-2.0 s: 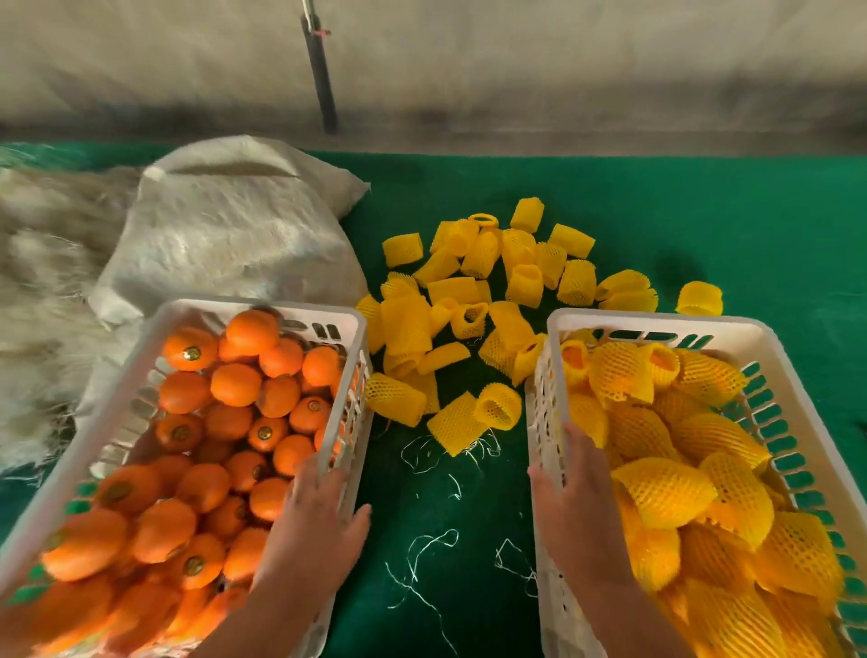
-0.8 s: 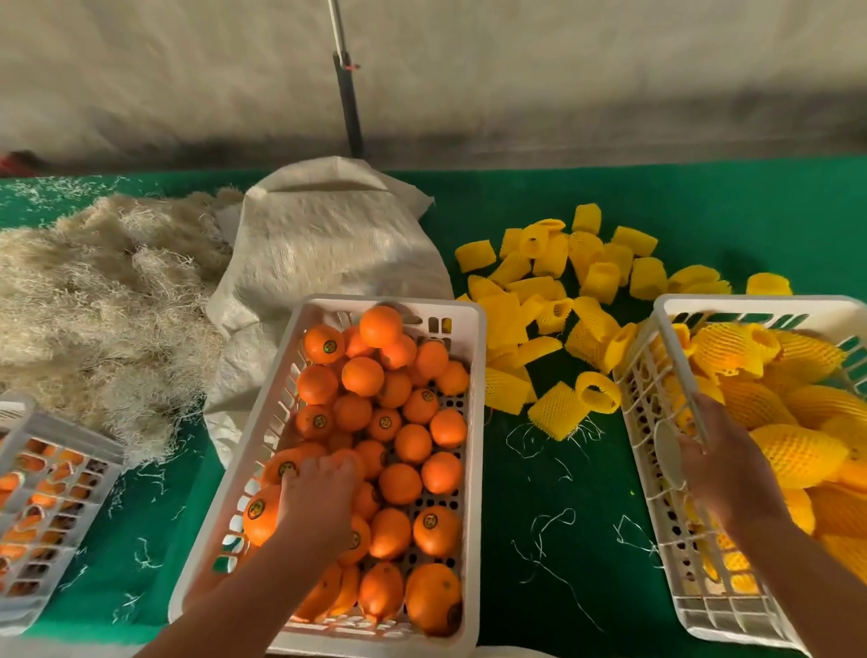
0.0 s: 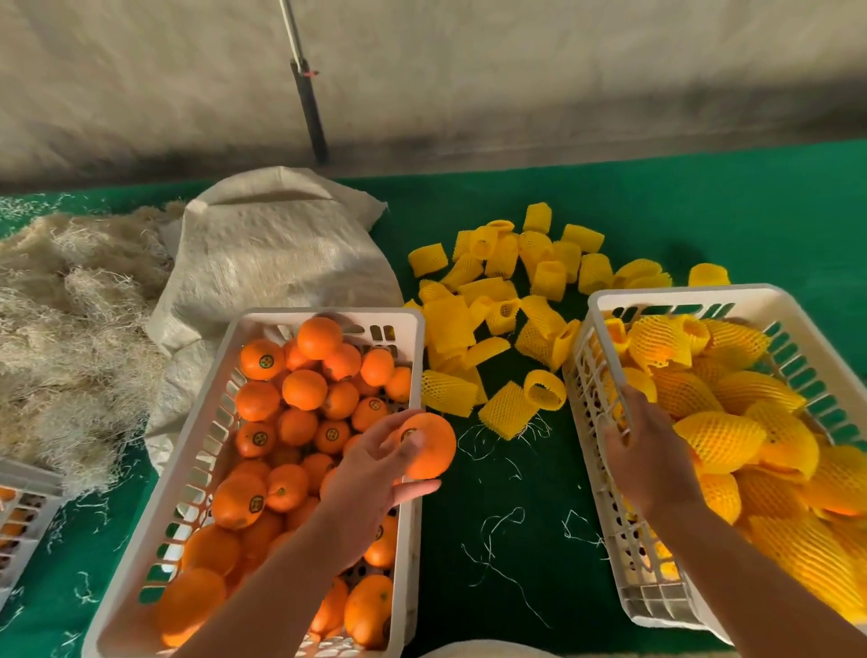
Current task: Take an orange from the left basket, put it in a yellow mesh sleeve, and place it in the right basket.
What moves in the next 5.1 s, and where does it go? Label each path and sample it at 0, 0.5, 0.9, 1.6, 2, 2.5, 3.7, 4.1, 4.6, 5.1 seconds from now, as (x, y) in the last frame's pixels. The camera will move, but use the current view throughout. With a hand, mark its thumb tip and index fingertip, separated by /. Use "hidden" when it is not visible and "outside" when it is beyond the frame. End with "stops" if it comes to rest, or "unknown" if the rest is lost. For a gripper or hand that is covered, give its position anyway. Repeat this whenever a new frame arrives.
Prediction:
orange: (424, 445) (473, 465) (469, 461) (484, 511) (489, 538) (473, 459) (476, 438) (448, 437) (489, 439) (515, 463)
yellow mesh sleeve: (545, 389) (545, 389) (539, 385) (501, 462) (491, 450) (485, 442) (491, 429) (458, 436) (489, 438) (510, 462)
left hand: (425, 437)/(422, 410) (501, 503)/(490, 438) (497, 501)/(487, 442) (510, 548)/(511, 476) (530, 527)/(491, 472) (488, 430)/(467, 436) (510, 452)/(482, 409) (466, 462)/(436, 408) (511, 478)/(468, 410) (491, 429)/(504, 442)
right hand: (604, 428)/(618, 386) (532, 433)/(531, 436) (549, 408)/(548, 397) (513, 469)/(503, 453) (512, 496)/(494, 439) (498, 477)/(491, 430) (462, 504)/(481, 413) (463, 505)/(518, 384) (468, 460)/(539, 370) (485, 504)/(532, 389)

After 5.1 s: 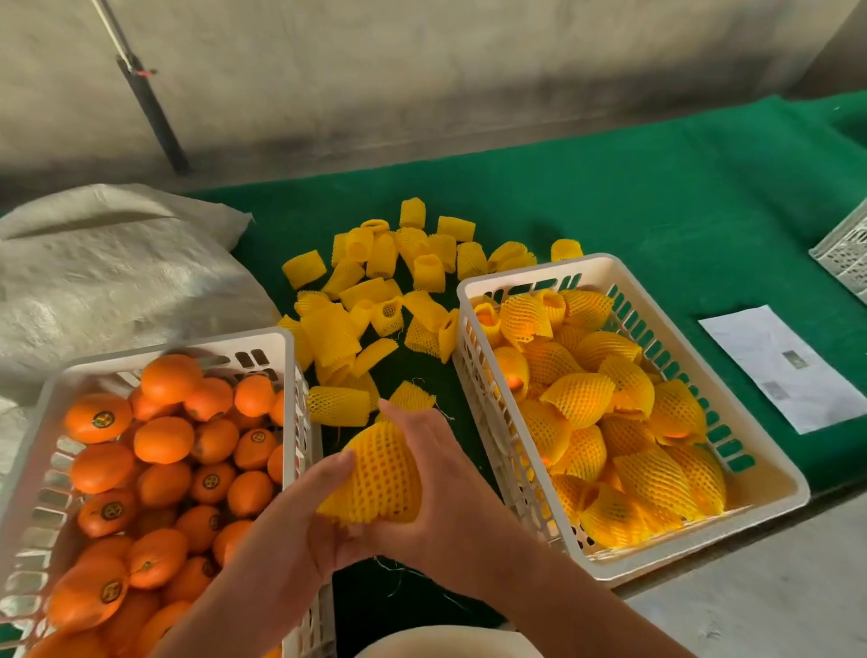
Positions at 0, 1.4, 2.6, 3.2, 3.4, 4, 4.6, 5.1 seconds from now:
orange: (375, 476) (589, 521) hidden hidden hidden hidden hidden hidden
yellow mesh sleeve: (374, 475) (589, 521) hidden hidden hidden hidden hidden hidden
orange with sticker: (168, 636) (168, 636) (173, 626) (291, 466) (304, 460) (360, 483) stops
yellow mesh sleeve: (339, 406) (339, 406) (339, 406) (339, 406) (339, 406) (339, 406) (333, 397) (423, 446)
left hand: (349, 446)/(373, 453) (347, 557)/(352, 537) (199, 634)/(198, 564) (276, 459)/(291, 434) (326, 465)/(308, 424) (381, 516)/(383, 455) (383, 504)/(382, 447) (382, 514)/(380, 450)
right hand: (345, 529)/(382, 397) (579, 499)/(575, 453) (496, 488)/(518, 432) (496, 487)/(520, 432) (457, 479)/(469, 432) (366, 431)/(360, 413) (333, 394)/(339, 382) (429, 417)/(438, 422)

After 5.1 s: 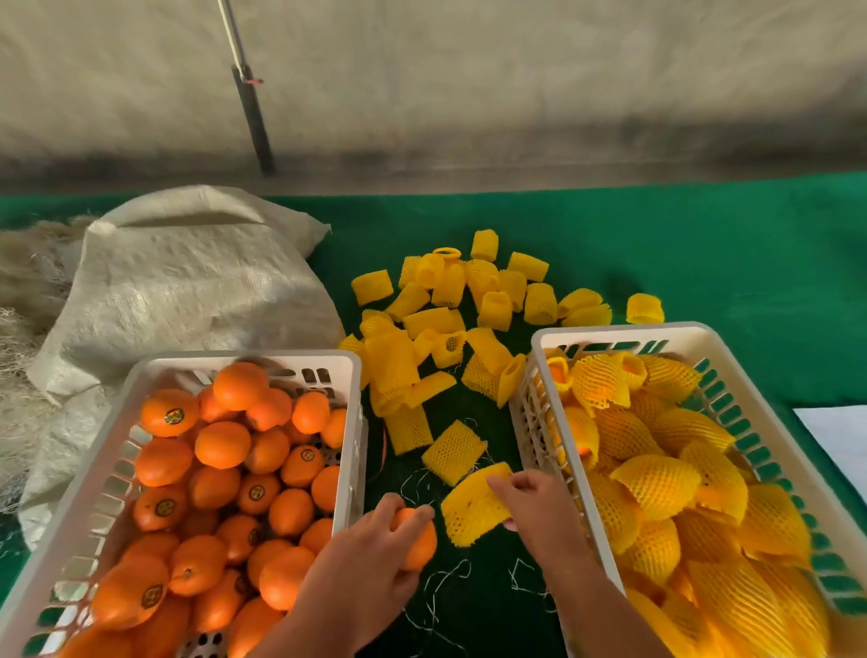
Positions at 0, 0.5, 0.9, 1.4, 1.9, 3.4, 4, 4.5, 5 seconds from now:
orange with sticker: (410, 539) (459, 607) (459, 616) (405, 583) (437, 533) (433, 532) (458, 516) (465, 536) (504, 539)
yellow mesh sleeve: (477, 503) (483, 525) (477, 502) (465, 510) (454, 498) (459, 486) (462, 504) (463, 526) (500, 535)
left hand: (428, 576)/(434, 502) (467, 628)/(486, 507) (456, 638)/(485, 521) (417, 610)/(425, 502) (470, 523)/(426, 480) (458, 550)/(421, 481) (477, 567)/(424, 471) (450, 505)/(451, 495) (470, 526)/(467, 505)
right hand: (489, 474)/(497, 481) (482, 548)/(470, 551) (470, 569)/(472, 567) (495, 567)/(497, 563) (468, 572)/(456, 543) (441, 526)/(482, 413) (444, 510)/(506, 421) (434, 565)/(487, 426) (501, 532)/(519, 471)

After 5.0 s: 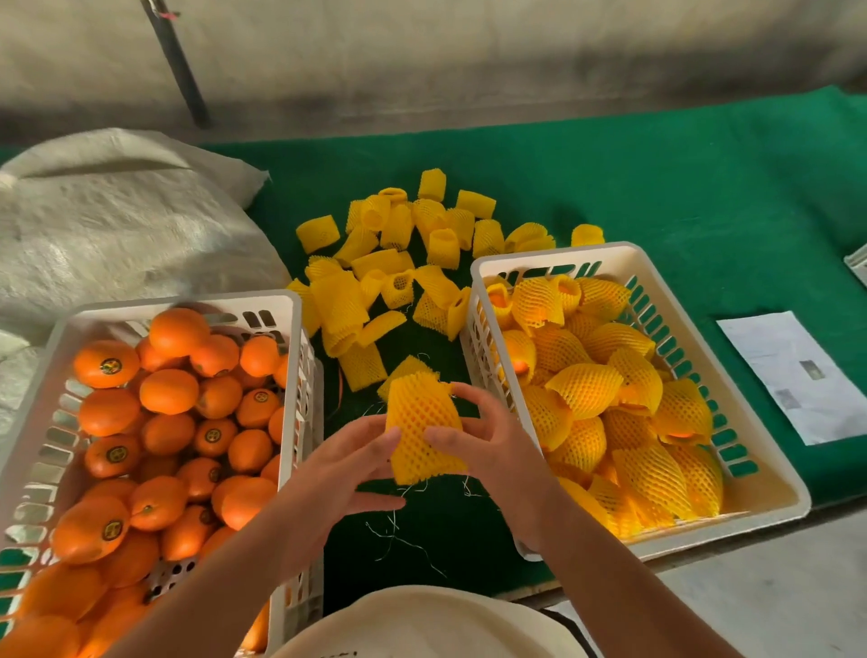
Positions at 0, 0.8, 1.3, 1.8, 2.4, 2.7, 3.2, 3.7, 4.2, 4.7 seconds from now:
orange with sticker: (424, 429) (616, 453) (603, 464) stops
yellow mesh sleeve: (424, 429) (616, 453) (603, 464) stops
orange: (249, 502) (249, 502) (249, 502) (250, 501) (293, 398) (353, 417) (351, 416) (359, 441) (392, 496) (362, 460)
yellow mesh sleeve: (406, 373) (406, 373) (406, 373) (406, 373) (406, 373) (406, 373) (399, 373) (393, 410) (396, 435) (390, 471)
left hand: (396, 423)/(401, 413) (287, 508)/(276, 454) (236, 543)/(221, 485) (268, 520)/(247, 467) (326, 419)/(288, 376) (374, 449)/(356, 390) (377, 453)/(361, 403) (382, 478)/(375, 410) (413, 476)/(381, 443) (356, 423)/(354, 453)
right hand: (427, 427)/(450, 381) (597, 470)/(630, 416) (593, 486)/(619, 436) (573, 438)/(601, 403) (448, 400)/(451, 376) (394, 411)/(392, 397) (386, 420)/(389, 388) (401, 436)/(391, 424) (413, 456)/(404, 423) (385, 507)/(382, 441)

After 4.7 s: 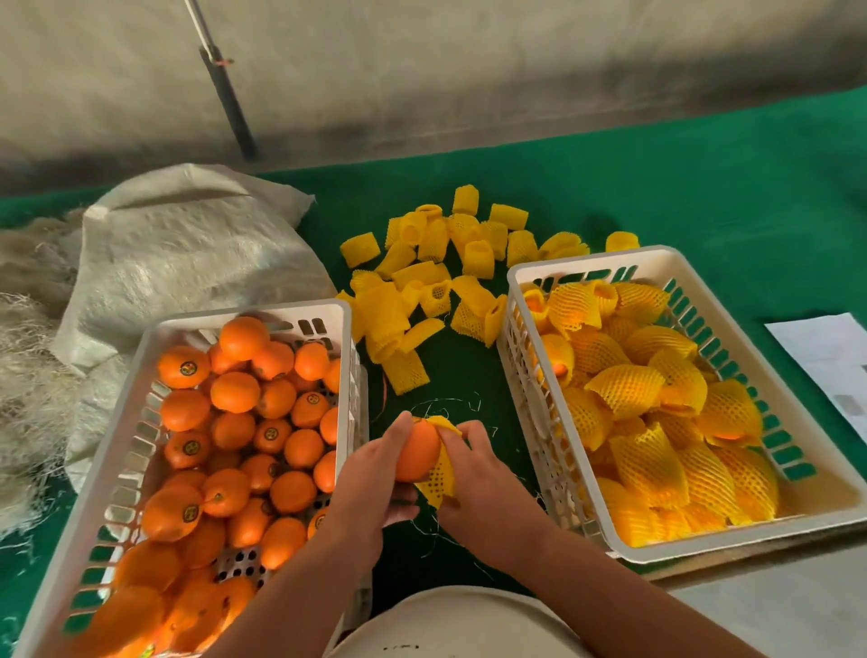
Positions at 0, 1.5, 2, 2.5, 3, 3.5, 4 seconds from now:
orange: (413, 449) (414, 424) (437, 429) (413, 451) (555, 366) (635, 319) (624, 318)
yellow mesh sleeve: (439, 461) (416, 422) (437, 429) (413, 449) (555, 366) (635, 320) (624, 317)
left hand: (407, 414)/(404, 445) (431, 460)/(388, 410) (443, 480)/(417, 422) (399, 418)/(404, 432) (394, 490)/(369, 432) (370, 522)/(377, 473) (370, 493)/(372, 440)
right hand: (434, 496)/(430, 434) (382, 457)/(453, 359) (408, 442)/(470, 366) (390, 470)/(443, 370) (557, 359)/(573, 345) (616, 322)/(654, 301) (523, 383)/(556, 357)

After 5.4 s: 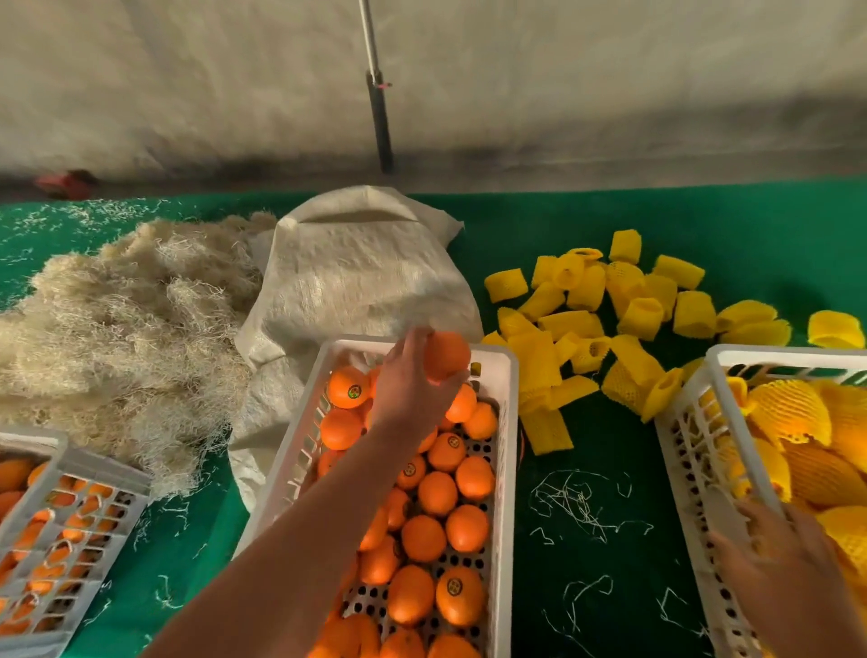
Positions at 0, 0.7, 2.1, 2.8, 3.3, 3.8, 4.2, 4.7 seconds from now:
orange: (444, 355) (568, 458) (613, 524) (573, 644) outside (683, 625) (721, 601) (754, 642)
yellow mesh sleeve: (625, 387) hidden (653, 469) (594, 540) (607, 597) (691, 596) (699, 616) (738, 594)
left hand: (466, 376)/(437, 339) (596, 513)/(583, 446) (652, 579)/(608, 470) outside/(582, 566) outside/(605, 603) (735, 639)/(666, 600) (764, 601)/(687, 562) outside/(712, 575)
right hand: (728, 558)/(745, 527) (589, 374)/(593, 355) (734, 481)/(692, 470) (638, 572)/(636, 507) (618, 580)/(595, 568) (767, 627)/(718, 619) outside/(695, 587) (781, 652)/(764, 554)

